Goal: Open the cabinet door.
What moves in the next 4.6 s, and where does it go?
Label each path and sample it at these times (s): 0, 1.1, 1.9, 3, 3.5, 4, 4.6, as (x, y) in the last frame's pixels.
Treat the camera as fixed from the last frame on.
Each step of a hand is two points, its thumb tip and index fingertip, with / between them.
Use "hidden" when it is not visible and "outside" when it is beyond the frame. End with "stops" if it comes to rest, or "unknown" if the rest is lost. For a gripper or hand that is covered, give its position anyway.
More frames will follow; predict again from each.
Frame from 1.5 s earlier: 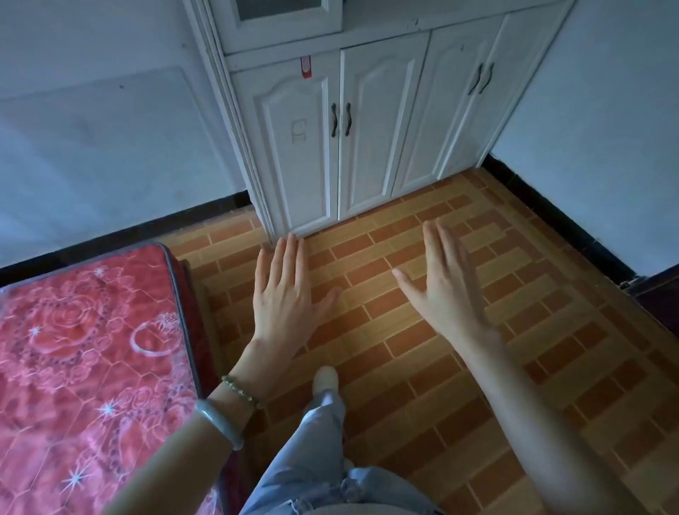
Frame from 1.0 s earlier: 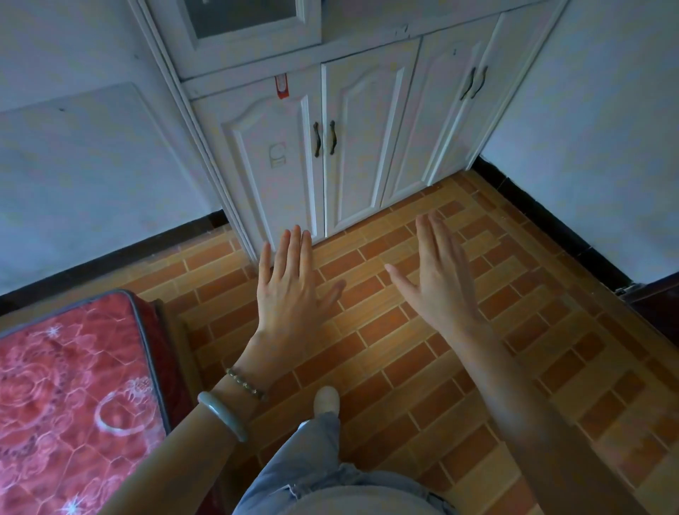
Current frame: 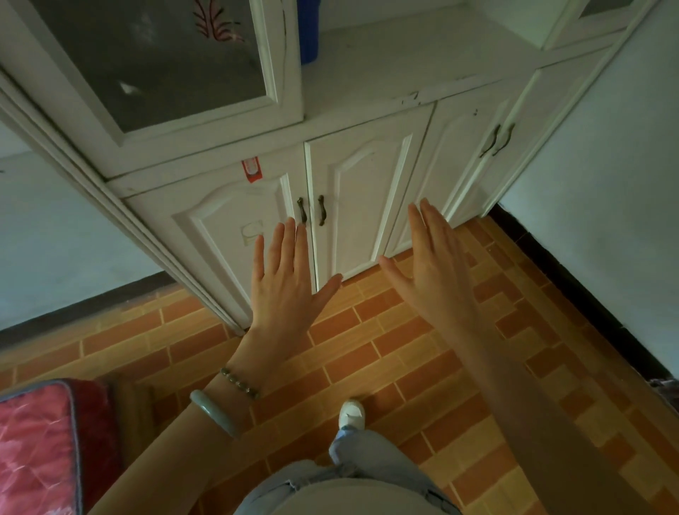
white cabinet door with glass pane: (164, 64) (164, 64) (164, 64) (164, 64) outside hidden hidden
left hand: (340, 270)/(295, 224) (321, 145)/(284, 105) (301, 49)/outside outside unknown
right hand: (377, 255)/(411, 207) (336, 118)/(358, 84) (319, 42)/outside outside outside outside unknown

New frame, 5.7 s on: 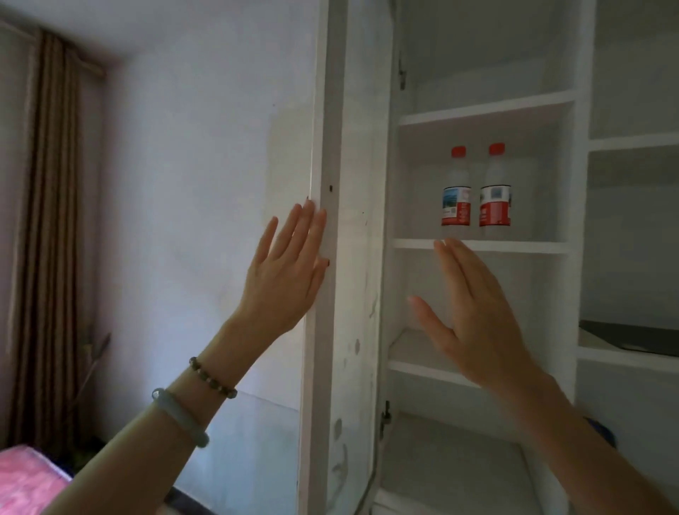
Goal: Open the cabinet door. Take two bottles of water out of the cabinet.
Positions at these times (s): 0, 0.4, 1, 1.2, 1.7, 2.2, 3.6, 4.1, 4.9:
clear water bottle with red cap: (456, 195) (456, 195) (456, 195) (456, 195) (456, 195) (457, 196) (490, 214) (495, 327) (359, 507)
clear water bottle with red cap: (495, 194) (495, 194) (495, 194) (495, 194) (495, 194) (496, 195) (553, 218) (550, 327) (417, 447)
left hand: (322, 255)/(314, 211) (339, 258)/(328, 216) (477, 262)/(441, 225) (484, 251)/(451, 217) (474, 218)/(447, 200) (469, 209)/(445, 206) (507, 241)/(484, 236) (524, 365)/(485, 344) outside
right hand: (410, 290)/(436, 242) (419, 291)/(438, 244) (499, 275)/(521, 232) (507, 261)/(530, 223) (503, 223)/(517, 203) (485, 212)/(498, 212) (544, 251)/(548, 241) (554, 375)/(549, 345) outside/(411, 471)

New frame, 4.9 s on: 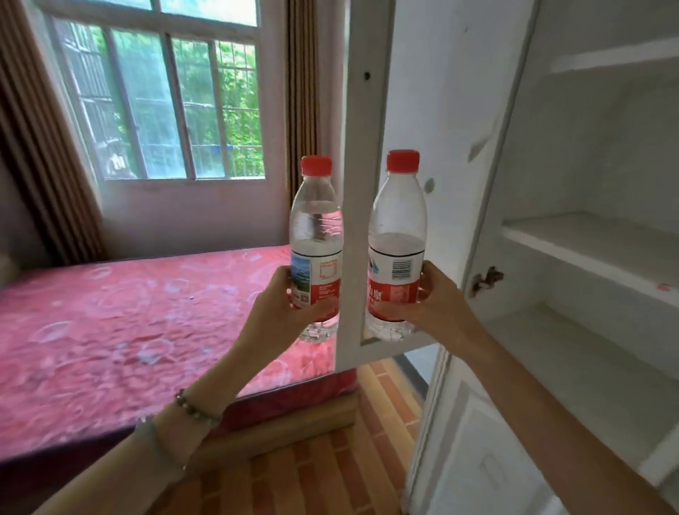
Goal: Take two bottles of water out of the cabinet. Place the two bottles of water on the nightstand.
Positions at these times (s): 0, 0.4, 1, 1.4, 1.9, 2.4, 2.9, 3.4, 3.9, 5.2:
clear water bottle with red cap: (316, 251) (124, 311) outside outside outside outside outside outside outside outside
clear water bottle with red cap: (396, 248) (221, 282) outside outside outside outside outside outside outside outside
left hand: (334, 302)/(311, 272) (161, 369)/(114, 342) outside outside outside outside outside outside outside outside
right hand: (373, 310)/(393, 269) (212, 358)/(228, 309) outside outside outside outside outside outside outside outside

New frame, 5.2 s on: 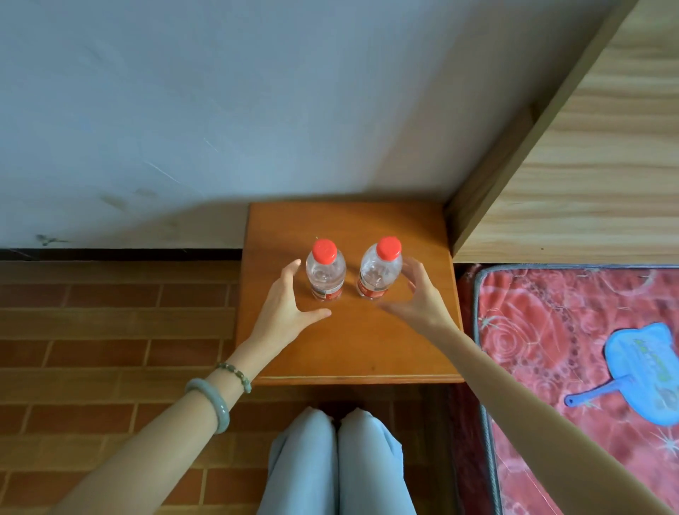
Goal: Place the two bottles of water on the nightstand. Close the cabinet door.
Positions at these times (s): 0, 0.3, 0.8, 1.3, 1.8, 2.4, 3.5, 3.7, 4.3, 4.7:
left hand: (333, 310)/(302, 260) (321, 300)/(285, 211) unknown
right hand: (374, 306)/(397, 260) (398, 298)/(434, 211) unknown

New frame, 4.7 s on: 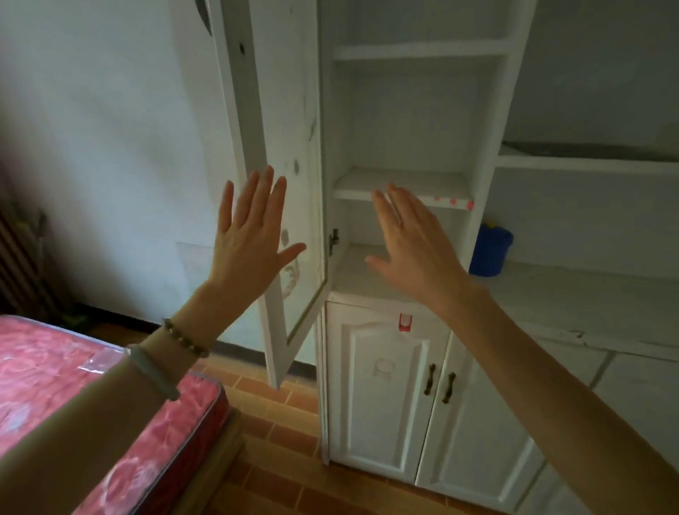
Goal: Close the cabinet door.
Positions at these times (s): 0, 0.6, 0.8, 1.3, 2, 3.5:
white cabinet door with glass pane: (278, 138) (278, 138) (278, 38) (321, 40) (416, 47) (422, 77)
left hand: (304, 244)/(277, 180) (260, 129)/(208, 66) (269, 133)/(215, 64) (328, 127)/(295, 63) (476, 139)/(465, 81) (509, 144)/(502, 106)
right hand: (365, 252)/(376, 182) (350, 116)/(356, 18) (355, 136)/(358, 48) (409, 147)/(414, 71) (506, 158)/(542, 86) (525, 151)/(554, 108)

